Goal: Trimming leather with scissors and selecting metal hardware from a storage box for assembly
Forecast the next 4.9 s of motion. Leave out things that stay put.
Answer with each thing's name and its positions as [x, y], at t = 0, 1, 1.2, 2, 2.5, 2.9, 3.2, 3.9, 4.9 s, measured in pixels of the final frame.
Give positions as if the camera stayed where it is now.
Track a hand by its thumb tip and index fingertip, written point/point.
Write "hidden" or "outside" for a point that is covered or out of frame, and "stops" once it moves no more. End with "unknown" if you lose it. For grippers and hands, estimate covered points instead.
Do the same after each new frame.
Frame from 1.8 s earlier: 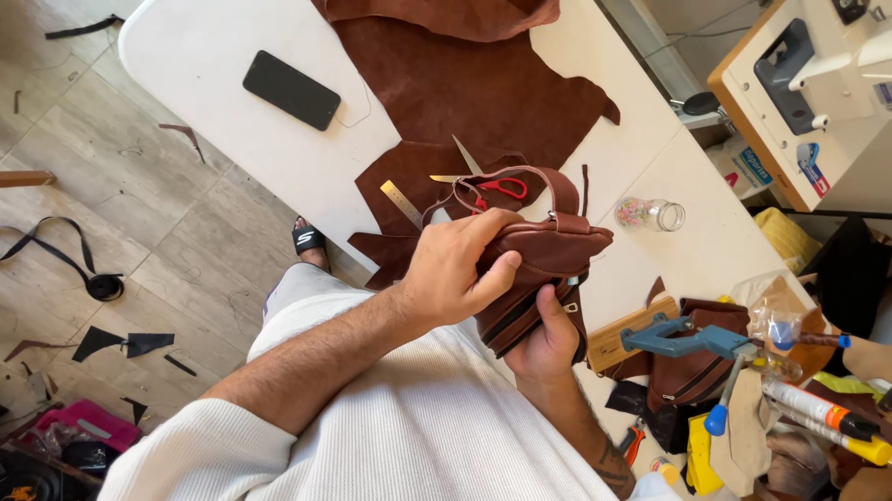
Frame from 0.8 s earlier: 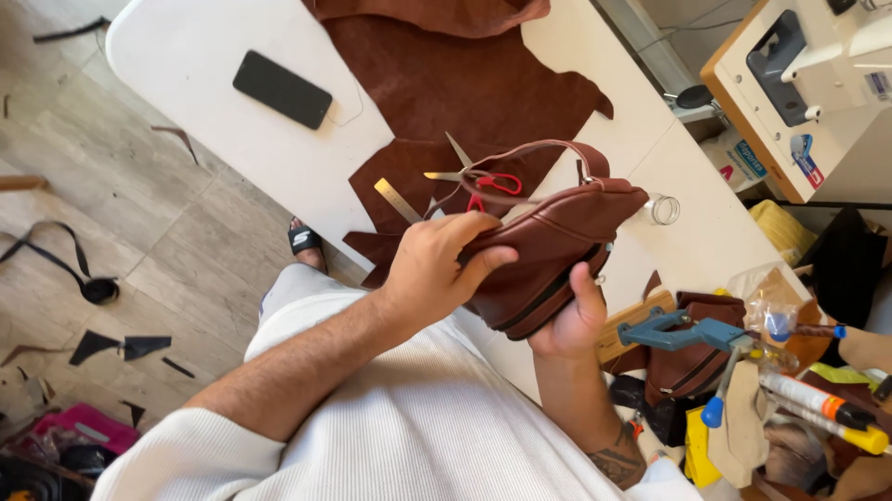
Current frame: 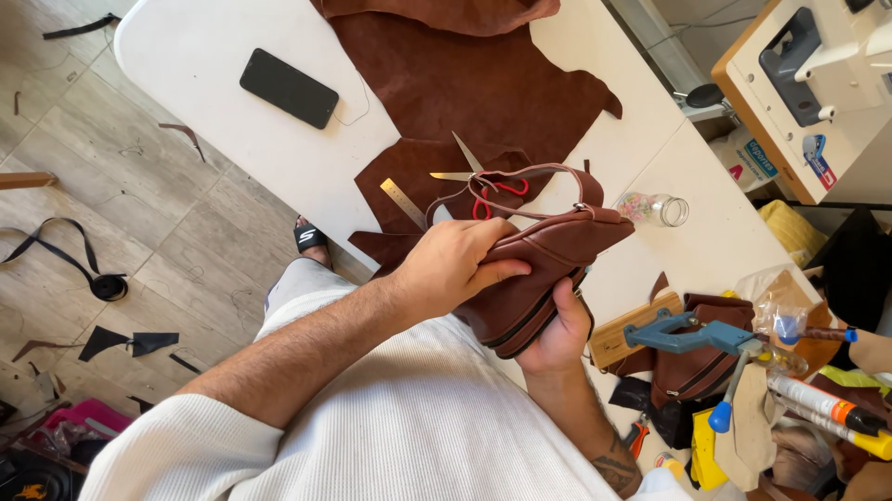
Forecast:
brown leather zip bag with strap: [541, 271] [513, 224] [469, 224] [431, 201] [434, 207] [436, 208] [441, 209] [443, 202] [430, 188]
left hand: [527, 267]/[515, 240] [473, 203]/[469, 194] [456, 181]/[447, 178] [383, 178]/[378, 166] [455, 169]/[456, 159] [491, 178]/[495, 162] [502, 184]/[502, 158] [504, 168]/[509, 152] [354, 227]/[343, 223]
right hand: [569, 280]/[540, 241] [592, 208]/[550, 184] [494, 233]/[493, 226] [453, 278]/[451, 272] [470, 205]/[481, 203] [479, 205]/[480, 192] [480, 210]/[479, 214] [392, 258]/[386, 269] [456, 228]/[463, 221]

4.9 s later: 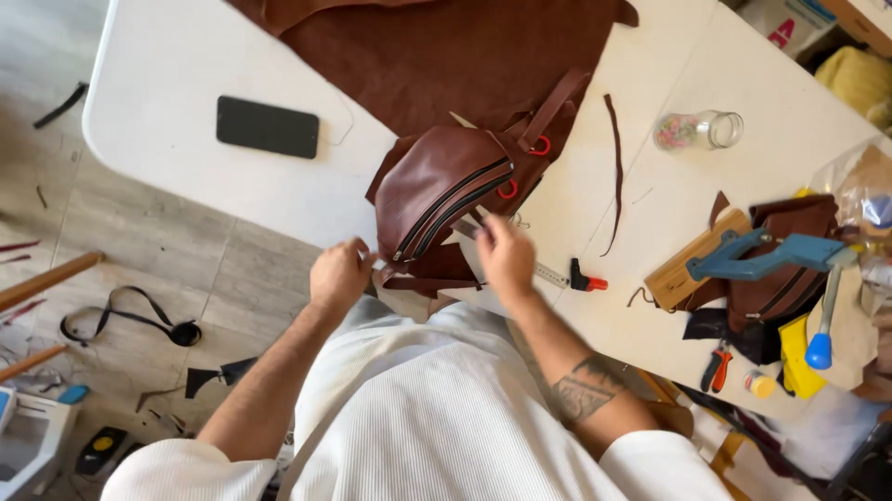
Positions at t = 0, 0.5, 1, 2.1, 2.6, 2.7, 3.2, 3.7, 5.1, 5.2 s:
brown leather zip bag with strap: [439, 192] [427, 196] [444, 189] [555, 193] [567, 152] [565, 153] [571, 209] [554, 246] [500, 221] [502, 221]
left hand: [376, 257]/[364, 255] [404, 279]/[394, 278] [426, 270]/[413, 252] [441, 401]/[418, 416] outside outside unknown
right hand: [478, 229]/[483, 220] [482, 179]/[474, 182] [454, 207]/[469, 218] [652, 152]/[648, 160] [611, 72]/[623, 82] [608, 51]/[610, 72] [574, 256]/[575, 246] [739, 280]/[719, 274] [541, 273]/[553, 248] [553, 267]/[554, 252]

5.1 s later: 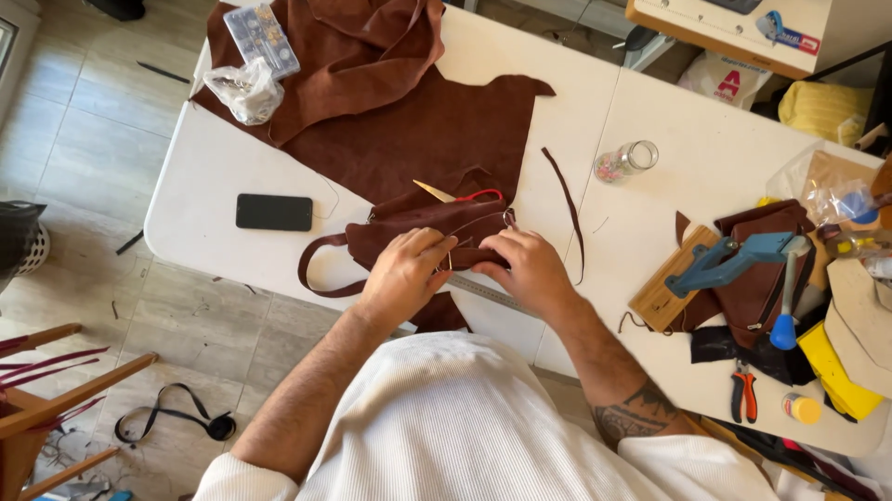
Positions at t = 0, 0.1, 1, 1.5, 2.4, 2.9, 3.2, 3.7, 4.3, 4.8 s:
brown leather zip bag with strap: [432, 230] [430, 227] [424, 234] [449, 233] [443, 236] [430, 233] [424, 232] [418, 233] [403, 237] [407, 244]
left hand: [450, 273]/[453, 243] [450, 274]/[452, 243] [450, 275]/[451, 265] [449, 292]/[449, 283] [439, 302]/[445, 302] [425, 299]/[420, 306] [423, 296]/[420, 306] [414, 289]/[405, 290] [441, 273]/[439, 272] [440, 283]/[429, 294]
right hand: [472, 267]/[481, 246] [473, 256]/[479, 247] [466, 263]/[459, 271] [481, 278]/[480, 291] [436, 309]/[454, 268] [429, 298]/[429, 286] [421, 291]/[425, 279] [429, 278]/[437, 269] [444, 260]/[453, 256] [438, 272]/[450, 267]

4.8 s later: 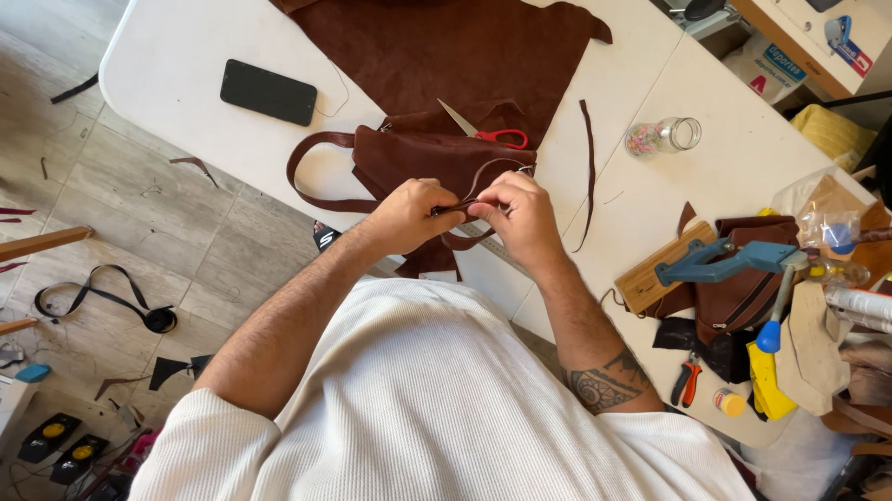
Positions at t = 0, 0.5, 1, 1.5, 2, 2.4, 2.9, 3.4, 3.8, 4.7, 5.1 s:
left hand: [460, 216]/[445, 225] [444, 215]/[432, 228] [455, 220]/[455, 198] [445, 217]/[446, 184] [339, 188]/[337, 178] [449, 245]/[467, 186] [460, 224]/[462, 198] [467, 230]/[471, 204] [474, 237]/[477, 209] [459, 231]/[463, 209] [459, 242]/[459, 228]
right hand: [466, 203]/[476, 201] [458, 210]/[461, 205] [465, 203]/[466, 209] [490, 189]/[488, 187] [508, 203]/[508, 206] [479, 218]/[479, 214] [493, 207]/[496, 204] [510, 205]/[514, 209] [519, 202]/[524, 205] [474, 216]/[478, 209] [455, 249]/[465, 233]

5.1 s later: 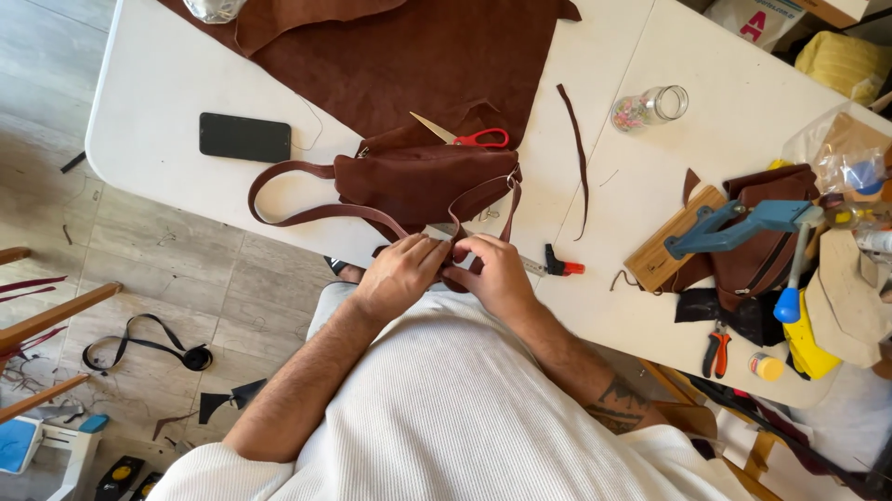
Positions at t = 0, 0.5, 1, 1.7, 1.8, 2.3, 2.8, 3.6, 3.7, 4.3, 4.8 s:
left hand: [447, 262]/[446, 247] [447, 267]/[442, 261] [449, 269]/[447, 253] [449, 272]/[449, 260] [448, 273]/[447, 261] [447, 272]/[444, 250] [434, 260]/[455, 239] [450, 249]/[448, 242] [453, 252]/[452, 242] [455, 242]/[448, 238] [399, 104]/[390, 108]
right hand: [444, 269]/[452, 252] [454, 270]/[459, 238] [458, 265]/[452, 246] [459, 263]/[473, 249] [456, 259]/[469, 249] [458, 255]/[470, 256] [461, 253]/[475, 252] [451, 248]/[455, 241] [452, 248]/[458, 244] [456, 236]/[462, 232] [463, 167]/[466, 151]

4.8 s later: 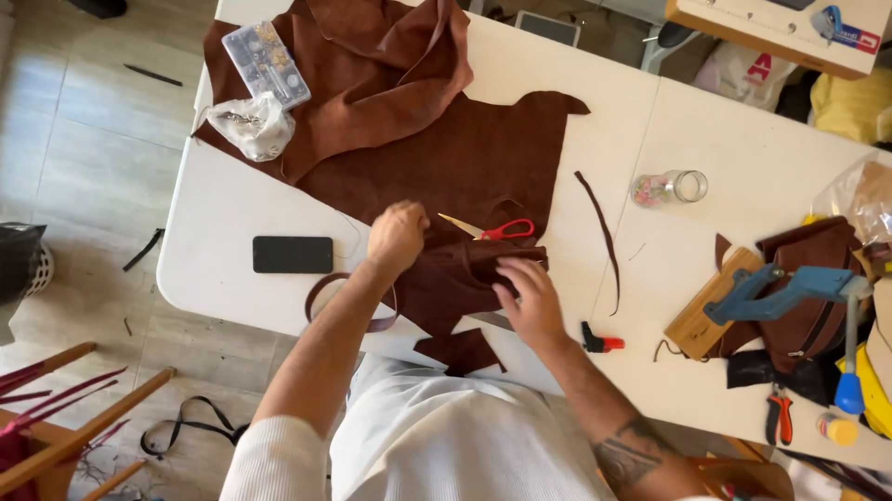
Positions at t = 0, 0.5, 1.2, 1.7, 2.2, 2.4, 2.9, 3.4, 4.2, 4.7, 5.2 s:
blue hand press on wooden base: [760, 296] [760, 296] [775, 294] [737, 302] [704, 318] [693, 326] [698, 341] [695, 355] [701, 367] [735, 320] [709, 317]
left hand: [428, 222]/[421, 224] [430, 208]/[424, 189] [557, 331]/[552, 321] [649, 342]/[647, 314] [664, 310]/[665, 308] [640, 313]/[654, 307] [669, 332]/[668, 321] [662, 345]/[660, 338] [577, 338]/[578, 334] [629, 261]/[638, 251] [688, 245]/[688, 249]
right hand: [495, 283]/[496, 268] [524, 406]/[524, 402] [766, 290]/[777, 292] [729, 307]/[722, 308] [699, 338]/[706, 330] [691, 350]/[697, 340] [671, 358]/[695, 367] [664, 364]/[693, 386] [683, 380]/[695, 379] [710, 316]/[719, 320] [714, 325]/[732, 312]

